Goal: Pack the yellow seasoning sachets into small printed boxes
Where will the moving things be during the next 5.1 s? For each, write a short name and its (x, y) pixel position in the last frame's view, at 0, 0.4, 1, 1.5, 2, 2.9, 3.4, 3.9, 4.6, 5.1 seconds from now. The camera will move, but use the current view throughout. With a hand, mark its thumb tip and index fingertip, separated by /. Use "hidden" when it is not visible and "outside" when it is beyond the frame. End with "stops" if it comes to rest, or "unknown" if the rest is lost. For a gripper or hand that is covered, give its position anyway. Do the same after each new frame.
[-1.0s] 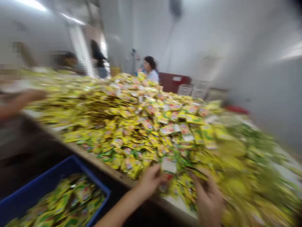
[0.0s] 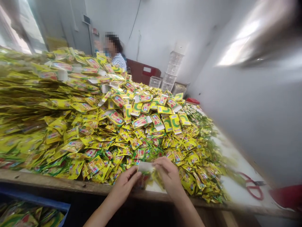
small yellow-green printed box: (142, 122) (142, 122) (142, 122) (142, 122) (142, 122) (142, 122) (145, 133) (150, 149) (143, 169) (143, 175)
left hand: (143, 172)/(147, 169) (141, 170)/(144, 163) (141, 170)/(145, 168) (141, 180)/(149, 175) (140, 179)/(144, 164) unknown
right hand: (152, 168)/(150, 169) (147, 172)/(147, 170) (146, 171)/(147, 170) (139, 153)/(141, 149) (136, 158)/(139, 148) (139, 151)/(132, 149) unknown

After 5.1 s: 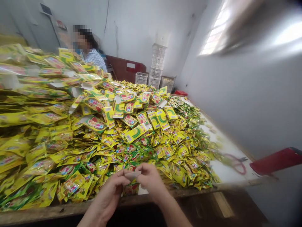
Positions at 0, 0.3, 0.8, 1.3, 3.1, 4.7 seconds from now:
left hand: (130, 178)/(134, 172) (132, 171)/(132, 165) (131, 184)/(134, 179) (134, 182)/(135, 168) (130, 181)/(135, 175) (83, 204)/(85, 195)
right hand: (135, 175)/(135, 173) (135, 170)/(135, 167) (139, 181)/(133, 177) (138, 178)/(136, 176) unknown

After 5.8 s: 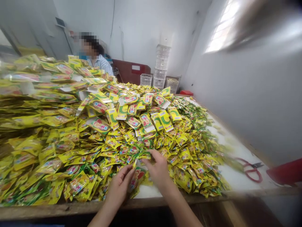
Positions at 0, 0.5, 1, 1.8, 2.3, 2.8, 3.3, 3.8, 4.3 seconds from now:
small yellow-green printed box: (135, 177) (131, 185) (129, 185) (124, 187) hidden hidden hidden hidden hidden
bunch of yellow and green sachets: (144, 156) (133, 172) hidden hidden hidden hidden hidden hidden hidden
bunch of yellow and green sachets: hidden hidden hidden hidden (164, 154) (127, 187) (135, 186) (137, 187) (138, 187)
left hand: (136, 170)/(138, 167) (133, 180)/(135, 174) (127, 182)/(133, 175) (124, 190)/(129, 184) unknown
right hand: (145, 159)/(145, 153) (138, 171)/(135, 168) (134, 180)/(134, 176) (132, 190)/(126, 187) (165, 153)/(166, 152) (130, 188)/(126, 190) (139, 190)/(135, 184) (149, 171)/(151, 169) (139, 185)/(139, 178)

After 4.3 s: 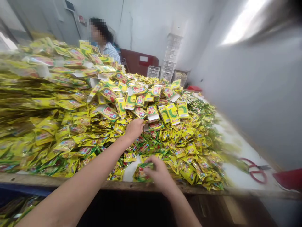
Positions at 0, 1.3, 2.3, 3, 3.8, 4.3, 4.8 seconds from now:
small yellow-green printed box: (153, 126) (135, 164) (126, 167) (126, 169) (124, 173) (127, 168) (128, 170)
bunch of yellow and green sachets: (143, 172) (148, 150) (129, 160) (128, 161) (126, 164) hidden hidden
left hand: (144, 124)/(144, 126) (143, 161)/(138, 142) (133, 171)/(133, 156) (129, 169)/(131, 165) (132, 171)/(134, 163) (126, 160)/(129, 153) (128, 164)/(130, 158)
right hand: (144, 171)/(144, 164) (150, 152)/(149, 147) (134, 162)/(130, 166) (133, 164)/(131, 164) (129, 167)/(124, 170) (130, 162)/(129, 158) (132, 170)/(133, 164)

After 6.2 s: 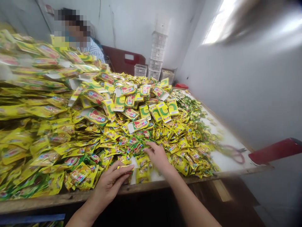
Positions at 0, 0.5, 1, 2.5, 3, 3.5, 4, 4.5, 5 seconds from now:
bunch of yellow and green sachets: (143, 172) (145, 173) (142, 167) (131, 156) (130, 162) (133, 158) (129, 162) (128, 162) (127, 165)
right hand: (146, 150)/(145, 146) (145, 175)/(141, 168) (148, 178)/(140, 172) (134, 158)/(132, 153) (134, 162)/(131, 163) (134, 159)/(133, 155) (131, 163)/(128, 161) (132, 161)/(130, 159) (131, 164)/(128, 163)

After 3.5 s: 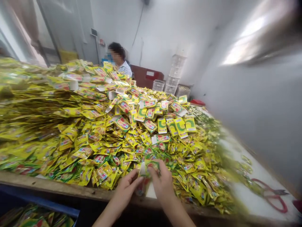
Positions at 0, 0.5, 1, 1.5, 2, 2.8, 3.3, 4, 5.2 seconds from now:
bunch of yellow and green sachets: (152, 166) (149, 168) (148, 168) (147, 171) (147, 172) (147, 172) (145, 176) (146, 173) hidden
left hand: (144, 176)/(148, 169) (142, 175)/(146, 175) (144, 173)/(146, 167) (143, 175)/(146, 166) (145, 175)/(147, 168) (150, 180)/(150, 173) (150, 183)/(150, 172) (149, 182)/(150, 174) (144, 180)/(146, 178)
right hand: (152, 167)/(151, 163) (149, 170)/(146, 168) (150, 168)/(149, 166) (148, 171)/(147, 170) (148, 174)/(148, 176) (153, 172)/(146, 170) (151, 171)/(149, 174) (151, 179)/(149, 173) (153, 183)/(152, 182)

